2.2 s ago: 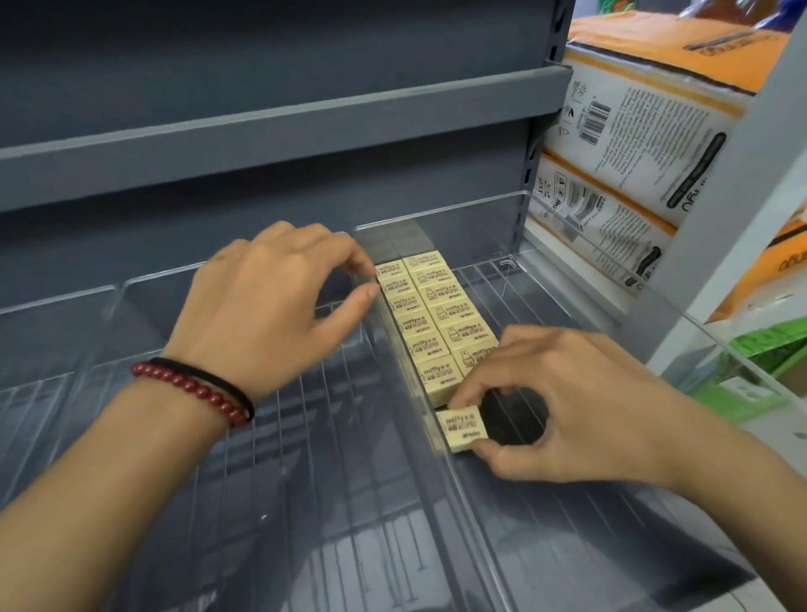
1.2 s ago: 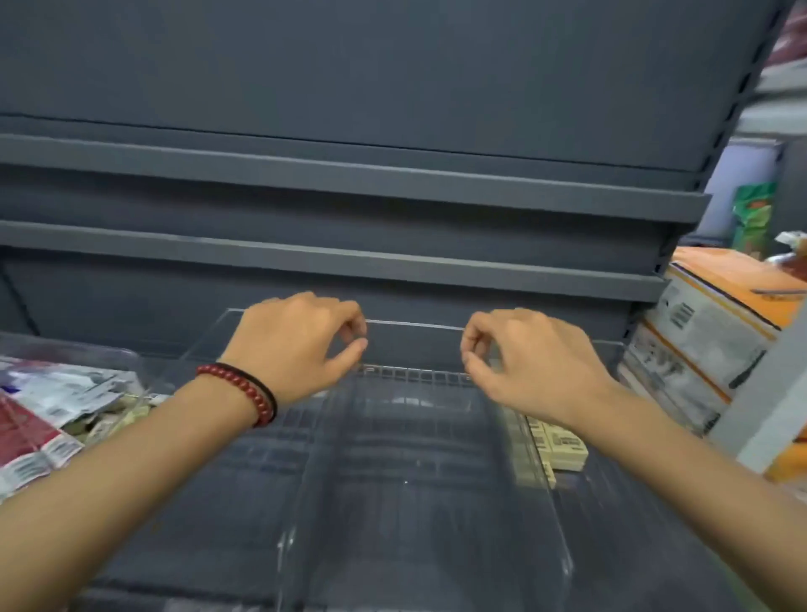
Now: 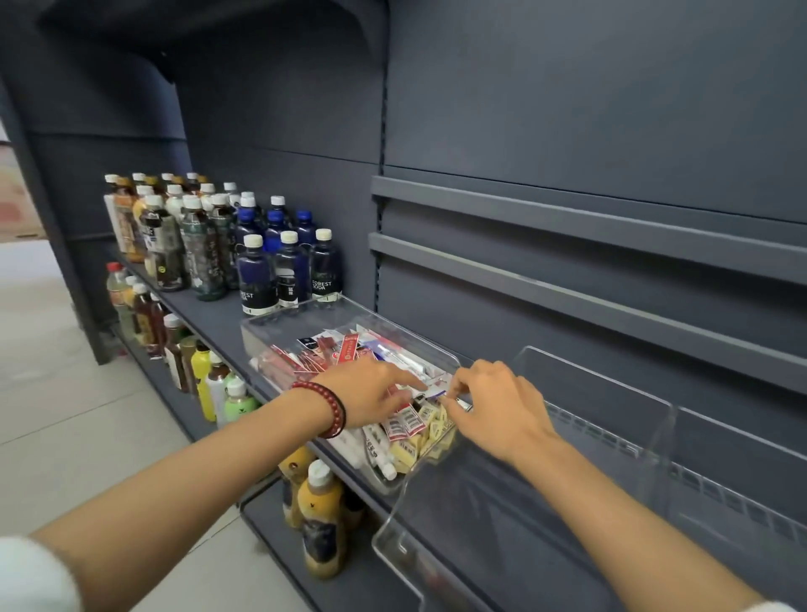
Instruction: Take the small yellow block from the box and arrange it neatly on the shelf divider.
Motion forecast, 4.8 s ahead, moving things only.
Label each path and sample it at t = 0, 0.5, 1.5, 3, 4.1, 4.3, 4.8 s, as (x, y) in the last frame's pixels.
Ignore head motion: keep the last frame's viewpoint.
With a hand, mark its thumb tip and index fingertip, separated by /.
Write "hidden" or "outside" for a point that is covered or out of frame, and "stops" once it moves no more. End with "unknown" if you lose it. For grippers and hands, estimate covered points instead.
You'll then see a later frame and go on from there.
handful of yellow eraser blocks: hidden (404, 416) (412, 405) (420, 425) (421, 409) (415, 396) (523, 307)
left hand: (413, 392)/(423, 386) (396, 360)/(394, 353) (426, 433)/(403, 373) (411, 457)/(446, 409) (415, 435)/(434, 413) (421, 422)/(427, 407) (545, 326)/(547, 314)
right hand: (446, 390)/(447, 391) (444, 389)/(447, 393) (443, 388)/(446, 384) (441, 392)/(446, 391) (499, 401)/(497, 383) (497, 398)/(496, 380) (552, 361)/(553, 325)

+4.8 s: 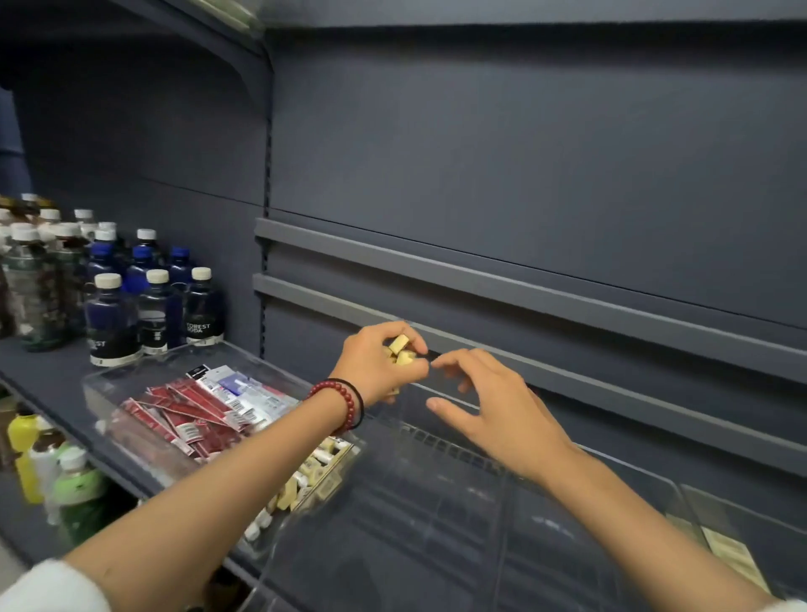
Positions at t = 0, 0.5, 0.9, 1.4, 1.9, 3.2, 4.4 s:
handful of yellow eraser blocks: (401, 351) (676, 445) (756, 486) (735, 503) (720, 509) (710, 505) (713, 500)
small yellow eraser block: hidden (718, 454) outside (793, 585) (786, 598) hidden hidden
small yellow eraser block: hidden hidden hidden hidden hidden (743, 551) (774, 574)
left hand: (423, 366)/(425, 355) (743, 481)/(710, 442) (802, 529)/(794, 488) (779, 547)/(780, 508) (764, 549)/(762, 510) (762, 535)/(761, 509) (752, 518)/(732, 504)
right hand: (427, 399)/(428, 365) (721, 472)/(724, 457) outside outside/(802, 572) outside/(764, 584) (758, 543)/(753, 515) (756, 571)/(778, 563)

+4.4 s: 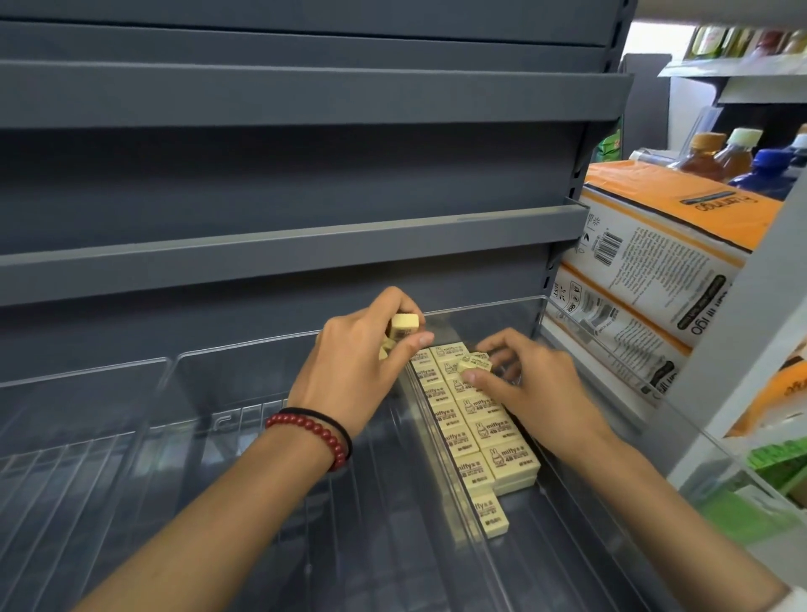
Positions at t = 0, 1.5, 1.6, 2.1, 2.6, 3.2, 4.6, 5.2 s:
handful of yellow eraser blocks: (398, 332) (389, 341) (387, 342) (382, 339) (381, 341) (399, 337) (368, 318) (374, 324)
small yellow eraser block: (405, 324) (439, 328) (439, 331) (487, 347) (493, 348) (485, 343) stops
small yellow eraser block: hidden hidden hidden hidden hidden hidden (459, 357) (493, 375)
left hand: (434, 331)/(416, 324) (441, 345)/(439, 323) (435, 350)/(439, 328) (404, 349)/(424, 321) (402, 349)/(424, 326) (434, 352)/(443, 320) (382, 320)/(415, 288) (405, 315)/(403, 276)
right hand: (460, 373)/(475, 350) (450, 340)/(442, 317) (448, 347)/(442, 318) (497, 360)/(495, 339) (507, 355)/(504, 336) (438, 329)/(431, 306) (464, 367)/(456, 332) (489, 386)/(495, 360)

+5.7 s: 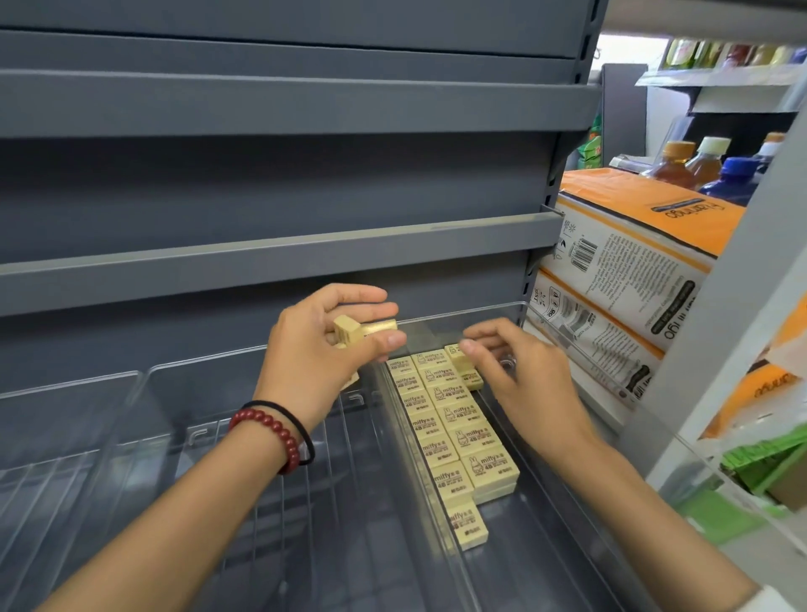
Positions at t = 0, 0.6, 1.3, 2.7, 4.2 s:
handful of yellow eraser blocks: (357, 336) (362, 352) (341, 309) (375, 337) (336, 352)
small yellow eraser block: (380, 328) (409, 344) (481, 355) (475, 371) hidden
left hand: (406, 340)/(387, 298) (410, 322)/(409, 312) (348, 293)/(359, 305) (385, 318)/(386, 318) (351, 361)/(372, 315)
right hand: (462, 345)/(462, 336) (419, 360)/(419, 331) (472, 369)/(463, 344) (500, 372)/(485, 358) (458, 391)/(411, 363)

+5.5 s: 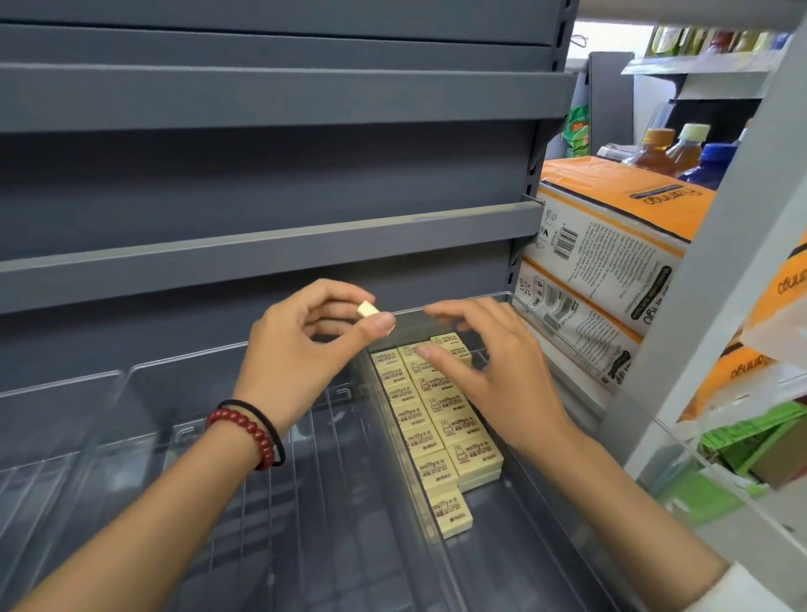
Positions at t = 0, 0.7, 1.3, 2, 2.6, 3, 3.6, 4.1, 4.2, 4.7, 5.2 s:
small yellow eraser block: (368, 310) (413, 327) (473, 378) (469, 389) hidden hidden hidden hidden hidden hidden hidden
left hand: (394, 320)/(377, 303) (379, 316)/(385, 327) (356, 329)/(363, 331) (338, 333)/(341, 331) outside unknown
right hand: (420, 346)/(425, 309) (431, 343)/(426, 311) (499, 377)/(478, 367) (470, 373)/(484, 350) outside unknown

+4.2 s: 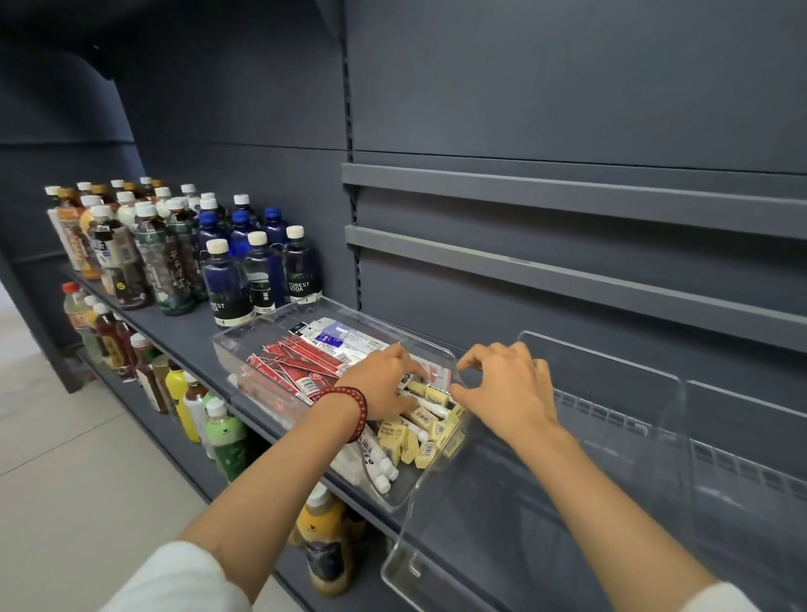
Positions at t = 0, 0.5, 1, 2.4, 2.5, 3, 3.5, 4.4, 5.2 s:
handful of yellow eraser blocks: (414, 437) (414, 437) (414, 437) (437, 435) (433, 429) (432, 430) (430, 428) (399, 324) (501, 257)
left hand: (420, 402)/(429, 376) (433, 403)/(441, 382) (430, 381)/(432, 376) (420, 468)/(457, 412) (414, 456)/(450, 401) (422, 465)/(447, 410) (422, 460)/(441, 424) (410, 346)/(422, 332) (540, 260)/(540, 236)
right hand: (449, 373)/(458, 358) (448, 375)/(457, 359) (449, 376)/(458, 361) (451, 378)/(452, 374) (448, 380)/(451, 376) (452, 382)/(451, 376) (455, 381)/(451, 379) (453, 363)/(457, 351) (496, 327)/(496, 318)

